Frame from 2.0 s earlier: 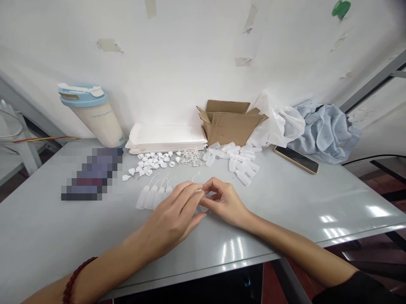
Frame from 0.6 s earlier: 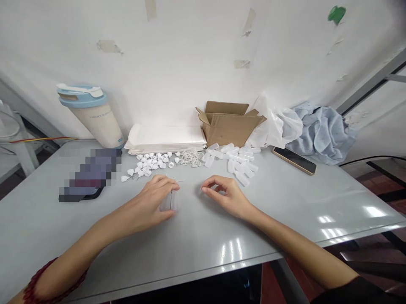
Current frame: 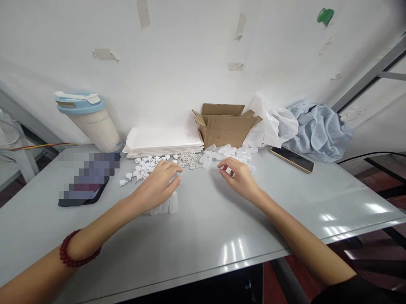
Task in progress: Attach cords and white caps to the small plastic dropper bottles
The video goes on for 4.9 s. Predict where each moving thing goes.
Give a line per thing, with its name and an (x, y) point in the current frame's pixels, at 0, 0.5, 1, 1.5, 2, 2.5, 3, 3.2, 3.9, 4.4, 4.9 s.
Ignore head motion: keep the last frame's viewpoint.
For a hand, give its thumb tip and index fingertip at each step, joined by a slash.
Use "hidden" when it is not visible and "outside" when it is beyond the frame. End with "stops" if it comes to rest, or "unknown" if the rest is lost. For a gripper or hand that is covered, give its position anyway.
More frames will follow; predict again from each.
translucent dropper bottle: hidden hidden (210, 161) (206, 172) (202, 175) (198, 184) (198, 186) (198, 188) (200, 191) (201, 189) (196, 190)
white nozzle with cord: hidden hidden (188, 142) (174, 166) (173, 167) (179, 176) (184, 181) (186, 181) (187, 185) stops
left hand: (181, 176)/(184, 173) (199, 157)/(199, 160) (189, 142)/(191, 143) (175, 167)/(176, 168) (176, 164)/(176, 166) (183, 176)/(183, 178) (188, 183)/(188, 181) (188, 184)/(188, 180) (193, 187)/(196, 186) (191, 187)/(196, 180) (191, 187)/(192, 187)
right hand: (221, 169)/(218, 170) (219, 163)/(210, 159) (218, 154)/(212, 152) (203, 177)/(199, 169) (201, 180)/(197, 171) (195, 190)/(193, 179) (195, 193)/(192, 181) (193, 196)/(191, 180) (194, 198)/(191, 181) (196, 194)/(193, 183) (195, 196)/(189, 181)

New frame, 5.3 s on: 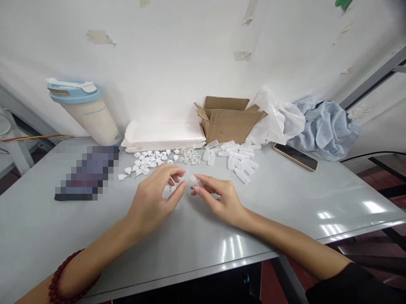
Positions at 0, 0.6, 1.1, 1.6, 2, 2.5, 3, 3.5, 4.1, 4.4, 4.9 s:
translucent dropper bottle: (194, 183) (190, 193) (182, 197) stops
translucent dropper bottle: hidden hidden hidden hidden hidden hidden hidden hidden hidden (218, 156) (196, 177)
white nozzle with cord: (190, 178) (189, 184) (182, 186) stops
white nozzle with cord: hidden hidden hidden hidden hidden hidden hidden hidden (199, 150) (190, 144) (184, 174)
left hand: (185, 182)/(184, 175) (190, 197)/(190, 187) (183, 203)/(184, 188) (184, 205)/(184, 186) (181, 207)/(184, 188) (187, 204)/(183, 186) (163, 163)/(168, 163) (194, 162)/(199, 159) (201, 151)/(199, 156) (194, 145)/(191, 147) (186, 175)/(183, 175)
right hand: (197, 191)/(190, 178) (190, 190)/(187, 185) (188, 200)/(185, 193) (188, 203)/(184, 194) (188, 203)/(185, 195) (188, 202)/(186, 193) (215, 165)/(208, 159) (218, 165)/(207, 162) (214, 163)/(211, 163) (220, 159)/(216, 160) (197, 181)/(198, 176)

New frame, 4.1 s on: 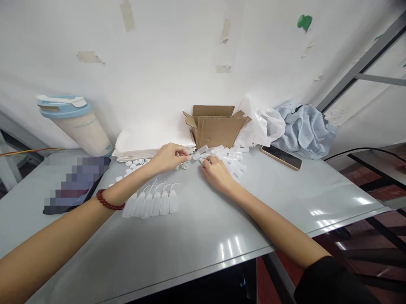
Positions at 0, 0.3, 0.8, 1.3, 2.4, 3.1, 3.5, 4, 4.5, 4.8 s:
translucent dropper bottle: hidden (208, 160) (185, 182) (184, 186) (183, 190) (183, 198) (186, 200) (185, 201) (184, 203) (182, 203)
white nozzle with cord: (189, 156) (179, 151) (173, 180) (174, 182) (179, 186) (182, 187) (185, 186) (185, 189) hidden hidden
left hand: (191, 157)/(189, 161) (183, 151)/(180, 154) (175, 181)/(173, 180) (174, 184)/(175, 184) (179, 190)/(178, 188) (177, 190)/(179, 185) (187, 204)/(190, 187) (185, 203)/(188, 191) (183, 207)/(188, 193) (181, 207)/(188, 193)
right hand: (205, 167)/(203, 168) (210, 163)/(206, 165) (186, 186)/(187, 181) (184, 191)/(186, 184) (182, 196)/(183, 186) (181, 199)/(181, 185) (182, 194)/(186, 181) (183, 194)/(185, 183) (190, 194)/(180, 183) (191, 196)/(181, 186)

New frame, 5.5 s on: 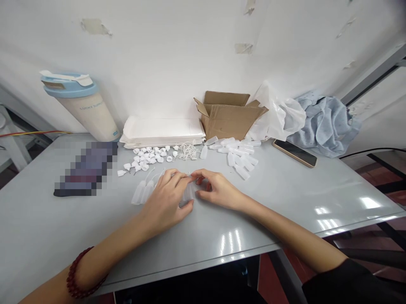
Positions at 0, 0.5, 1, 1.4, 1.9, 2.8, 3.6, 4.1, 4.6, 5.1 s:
translucent dropper bottle: (204, 152) (204, 152) (203, 153) (206, 157) (210, 162) (197, 176) (198, 175) (200, 177) stops
white nozzle with cord: hidden hidden hidden (181, 151) (172, 158) (187, 169) (190, 171) (193, 172) stops
left hand: (189, 198)/(195, 182) (193, 196)/(193, 181) (184, 158)/(181, 162) (182, 153)/(180, 159) (174, 158)/(172, 164) (185, 171)/(187, 173) (189, 172)/(190, 174) (192, 177)/(193, 177) (198, 178)/(193, 180) (196, 175)/(198, 179)
right hand: (199, 192)/(189, 177) (204, 181)/(195, 174) (205, 148)/(203, 151) (207, 157)/(206, 161) (209, 169)/(210, 171) (202, 184)/(199, 176) (202, 184)/(197, 173) (199, 185)/(196, 170) (201, 184)/(195, 171) (199, 186)/(197, 174)

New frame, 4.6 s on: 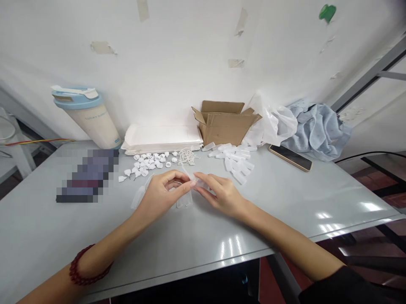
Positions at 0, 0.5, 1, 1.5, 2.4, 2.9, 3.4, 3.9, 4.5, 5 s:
translucent dropper bottle: (200, 183) (199, 185) (198, 188) (198, 193) stops
translucent dropper bottle: hidden hidden hidden hidden hidden hidden hidden (236, 172) (221, 171) (202, 185)
white nozzle with cord: hidden hidden hidden hidden hidden hidden hidden hidden (194, 161) (195, 180)
left hand: (195, 183)/(191, 184) (194, 180)/(196, 184) (199, 195)/(202, 178) (199, 197)/(200, 184) (194, 199)/(198, 188) (194, 199)/(198, 188) (196, 202)/(198, 185) (181, 164)/(184, 166) (193, 160)/(195, 163) (191, 181)/(194, 182)
right hand: (198, 188)/(192, 176) (196, 191)/(195, 179) (194, 186)/(199, 179) (200, 181)/(195, 186) (199, 188)/(195, 188) (199, 188)/(194, 188) (208, 178)/(206, 177) (237, 175)/(243, 175) (225, 176)/(233, 179) (198, 192)/(198, 186)

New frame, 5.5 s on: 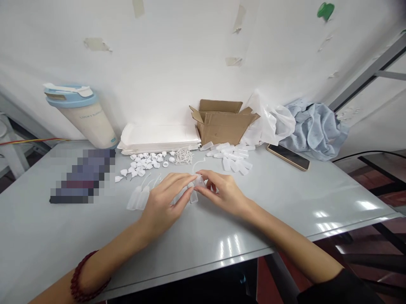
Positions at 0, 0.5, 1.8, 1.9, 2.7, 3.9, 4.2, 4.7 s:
translucent dropper bottle: (199, 182) (200, 180) (201, 186) (201, 186) (199, 191) stops
white nozzle with cord: (192, 183) (192, 184) (199, 177) (199, 177) (197, 182) stops
left hand: (190, 187)/(200, 180) (189, 188)/(201, 179) (201, 192)/(200, 175) (201, 192)/(201, 176) (200, 196)/(196, 184) (199, 195)/(195, 180) (182, 173)/(188, 175) (191, 149)/(188, 152)
right hand: (196, 188)/(194, 176) (197, 185)/(196, 171) (195, 187)/(203, 183) (196, 186)/(204, 184) (197, 190)/(198, 192) (204, 177)/(206, 179) (215, 167)/(216, 166) (223, 162)/(224, 160)

